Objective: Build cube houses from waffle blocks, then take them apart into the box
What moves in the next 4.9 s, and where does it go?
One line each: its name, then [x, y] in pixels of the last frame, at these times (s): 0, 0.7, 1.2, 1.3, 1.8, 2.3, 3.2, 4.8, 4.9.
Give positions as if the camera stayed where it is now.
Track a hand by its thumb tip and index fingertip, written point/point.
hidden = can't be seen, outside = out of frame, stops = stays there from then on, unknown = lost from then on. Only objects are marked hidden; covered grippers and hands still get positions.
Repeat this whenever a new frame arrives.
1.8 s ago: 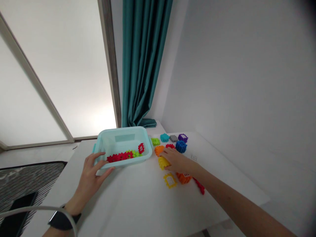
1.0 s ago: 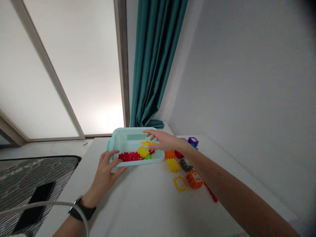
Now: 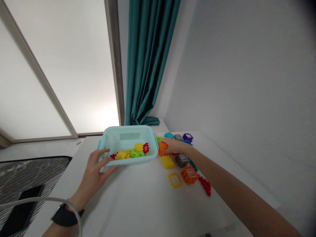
stack of plain orange waffle tiles: [163, 147] [161, 132] [140, 156] [140, 156] [140, 156] [140, 156] [140, 156] hidden hidden
bunch of grey window tiles: [182, 159] [182, 159] [182, 159] [182, 159] [178, 156] [182, 155] [133, 155] hidden hidden
right hand: [163, 154]/[160, 147] [161, 133]/[159, 128] [170, 146]/[165, 140] [177, 154]/[175, 148] [175, 158]/[177, 149] [181, 155]/[179, 152] [176, 151]/[169, 149] [159, 156]/[158, 143] [156, 158]/[155, 144]

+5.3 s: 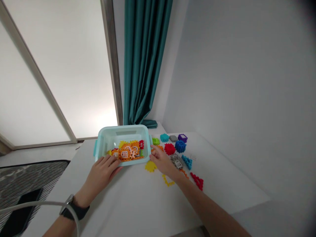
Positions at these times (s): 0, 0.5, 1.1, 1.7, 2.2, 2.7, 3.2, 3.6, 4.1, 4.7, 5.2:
stack of red waffle tiles: [169, 149] [169, 149] [168, 143] [129, 143] [130, 146] stops
stack of dark blue waffle tiles: [181, 146] [181, 146] [181, 146] [181, 146] [180, 145] [180, 145] [177, 138] [122, 142] [114, 145] stops
right hand: [151, 155]/[149, 147] [169, 149]/[165, 142] [165, 146]/[162, 141] [129, 147]/[123, 137] [171, 147]/[167, 143] [178, 149]/[181, 144] [174, 143]/[178, 138] [123, 151]/[121, 141] [162, 147]/[157, 144] [149, 170]/[150, 160] [149, 162]/[149, 159]

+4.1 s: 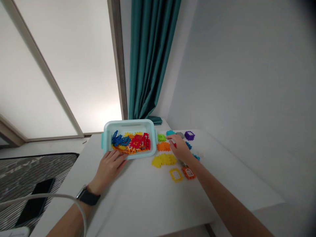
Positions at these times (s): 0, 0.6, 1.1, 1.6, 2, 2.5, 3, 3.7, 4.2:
large bunch of yellow waffle tiles: [164, 160] [159, 160] [159, 158] [165, 142] [125, 137] [131, 135] stops
yellow square frame tile: [176, 175] [176, 175] [176, 175] [176, 175] [176, 175] [176, 175] [178, 174] [181, 177] [165, 159]
orange window tiles, thin stack: [188, 172] [188, 172] [188, 172] [188, 172] [187, 173] [185, 174] [183, 174] [184, 178] [166, 157]
right hand: [169, 143]/[164, 141] [156, 166]/[157, 156] [155, 158]/[155, 155] [164, 137]/[165, 142] [128, 133]/[126, 135] [182, 169]/[176, 166] [187, 183]/[180, 174] [187, 185]/[183, 177] [167, 162]/[166, 160]

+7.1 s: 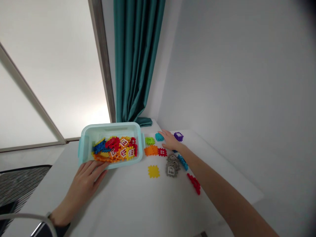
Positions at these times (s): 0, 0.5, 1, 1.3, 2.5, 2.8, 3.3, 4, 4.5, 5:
stack of turquoise waffle tiles: [159, 137] [157, 139] [147, 137] [107, 143] [109, 142] stops
stack of purple frame tiles: [178, 136] [178, 136] [178, 136] [178, 136] [177, 136] [175, 136] [180, 136] [120, 135] [129, 135] [129, 135]
right hand: [163, 145]/[158, 132] [159, 144]/[155, 140] [143, 145]/[139, 133] [106, 148]/[101, 133] [175, 139]/[178, 131] [175, 140]/[176, 133] [177, 139]/[175, 135] [119, 142]/[114, 133] [158, 138]/[155, 133] [166, 142]/[166, 137]

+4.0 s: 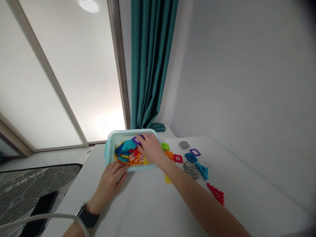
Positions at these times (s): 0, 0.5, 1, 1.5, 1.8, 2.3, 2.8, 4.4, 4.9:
stack of purple frame tiles: [138, 140] [147, 140] stops
stack of plain grey waffle tiles: [184, 145] [183, 145] [183, 145] [189, 144] [176, 145] [145, 145] [147, 148] stops
single plain grey waffle tile: hidden hidden hidden [180, 149] [180, 149] [180, 149] [177, 151] [145, 145] [145, 145]
right hand: [138, 146]/[134, 138] [174, 144]/[171, 140] [182, 149]/[182, 143] [188, 142]/[184, 140] [174, 145]/[170, 142] [140, 149]/[140, 142] [178, 150]/[176, 147] [161, 149]/[163, 144] [167, 141]/[165, 140]

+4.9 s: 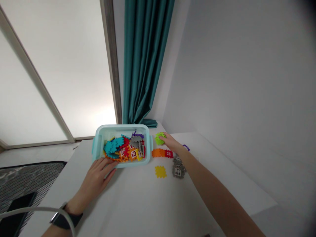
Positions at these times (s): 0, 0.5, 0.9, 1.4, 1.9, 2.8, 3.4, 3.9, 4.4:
stack of lime green waffle tiles: [160, 138] [127, 137] stops
thin bunch of plain orange waffle tiles: [159, 153] [159, 153] [159, 153] [159, 153] [156, 152] [151, 140] [112, 137] stops
right hand: [158, 137]/[157, 135] [127, 139]/[124, 130] [137, 136]/[131, 133] [159, 153]/[160, 147] [153, 153]/[157, 150] [153, 138]/[153, 137] [119, 137]/[114, 133] [173, 156]/[168, 151] [171, 172]/[171, 160]

